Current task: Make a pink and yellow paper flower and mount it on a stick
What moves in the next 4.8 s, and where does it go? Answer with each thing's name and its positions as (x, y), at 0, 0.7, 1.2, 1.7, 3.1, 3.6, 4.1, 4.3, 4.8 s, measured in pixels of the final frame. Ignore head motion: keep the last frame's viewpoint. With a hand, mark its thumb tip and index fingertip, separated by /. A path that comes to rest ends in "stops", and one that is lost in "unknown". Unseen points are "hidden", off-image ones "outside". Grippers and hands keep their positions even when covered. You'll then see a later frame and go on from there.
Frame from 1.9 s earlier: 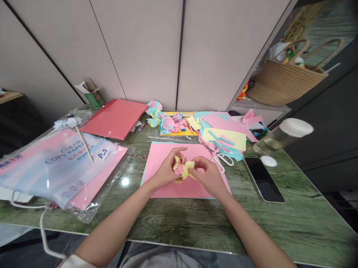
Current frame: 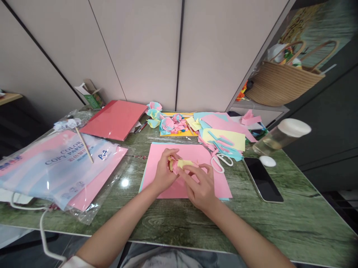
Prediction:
left hand: (183, 166)/(179, 151) (188, 166)/(177, 149) (186, 166)/(186, 157) (187, 168)/(186, 160) (181, 165)/(177, 154) (181, 165)/(175, 157) stops
right hand: (189, 178)/(177, 170) (191, 170)/(188, 163) (191, 171)/(190, 163) (192, 178)/(187, 172) (191, 165)/(187, 159) (189, 171)/(184, 161) (192, 165)/(187, 156) (191, 168)/(185, 159) (189, 168)/(185, 160)

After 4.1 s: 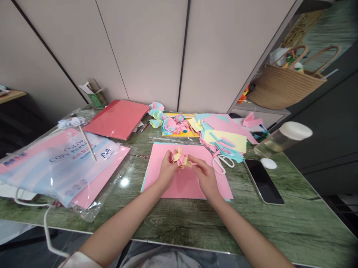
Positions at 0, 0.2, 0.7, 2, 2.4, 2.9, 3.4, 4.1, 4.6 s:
pink and yellow paper flower: (181, 159) (180, 159) (179, 159) (187, 167) (186, 165) (186, 166) stops
left hand: (184, 160)/(179, 156) (185, 162)/(179, 157) (184, 163)/(178, 158) (191, 170)/(190, 165) (188, 168)/(186, 162) (188, 170)/(186, 166) stops
right hand: (194, 165)/(189, 156) (194, 168)/(187, 159) (191, 168)/(187, 160) (194, 163)/(193, 163) (194, 162)/(192, 162) (194, 162)/(192, 164) stops

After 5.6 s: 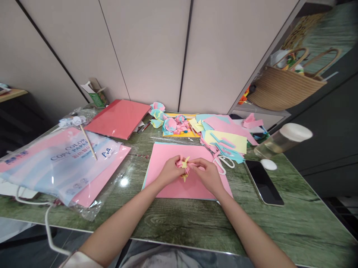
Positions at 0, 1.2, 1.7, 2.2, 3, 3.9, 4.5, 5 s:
left hand: (187, 170)/(186, 166) (189, 168)/(187, 161) (188, 167)/(187, 158) (187, 168)/(187, 158) (186, 167)/(184, 159) (187, 166)/(184, 156) (187, 167)/(187, 159) (187, 169)/(185, 160)

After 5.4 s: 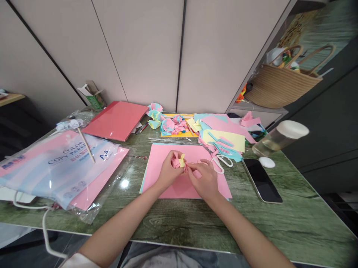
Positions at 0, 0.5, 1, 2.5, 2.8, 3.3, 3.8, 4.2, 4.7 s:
pink and yellow paper flower: (180, 162) (178, 164) (178, 164) (181, 170) (182, 168) (182, 163) (180, 161) (178, 162) (181, 163)
right hand: (190, 168)/(187, 166) (191, 173)/(188, 177) (188, 175)/(186, 178) (198, 176)/(189, 171) (197, 177)/(189, 172) (192, 167)/(188, 164) (193, 168)/(188, 163) (191, 174)/(185, 165) (193, 172)/(193, 160)

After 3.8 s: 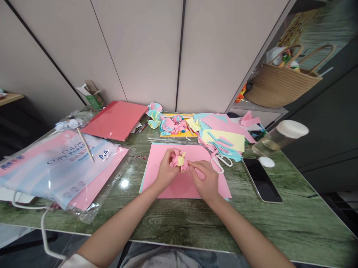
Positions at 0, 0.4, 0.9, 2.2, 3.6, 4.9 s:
pink and yellow paper flower: (180, 161) (178, 162) (181, 163) (185, 167) stops
left hand: (181, 167)/(180, 156) (179, 167)/(178, 156) (185, 166)/(183, 155) (187, 171)/(187, 165) (189, 168)/(187, 155) (187, 165)/(184, 152)
right hand: (192, 168)/(187, 163) (191, 173)/(184, 165) (193, 172)/(193, 160) (192, 169)/(188, 164) (195, 159)/(194, 161) (195, 161)/(193, 163)

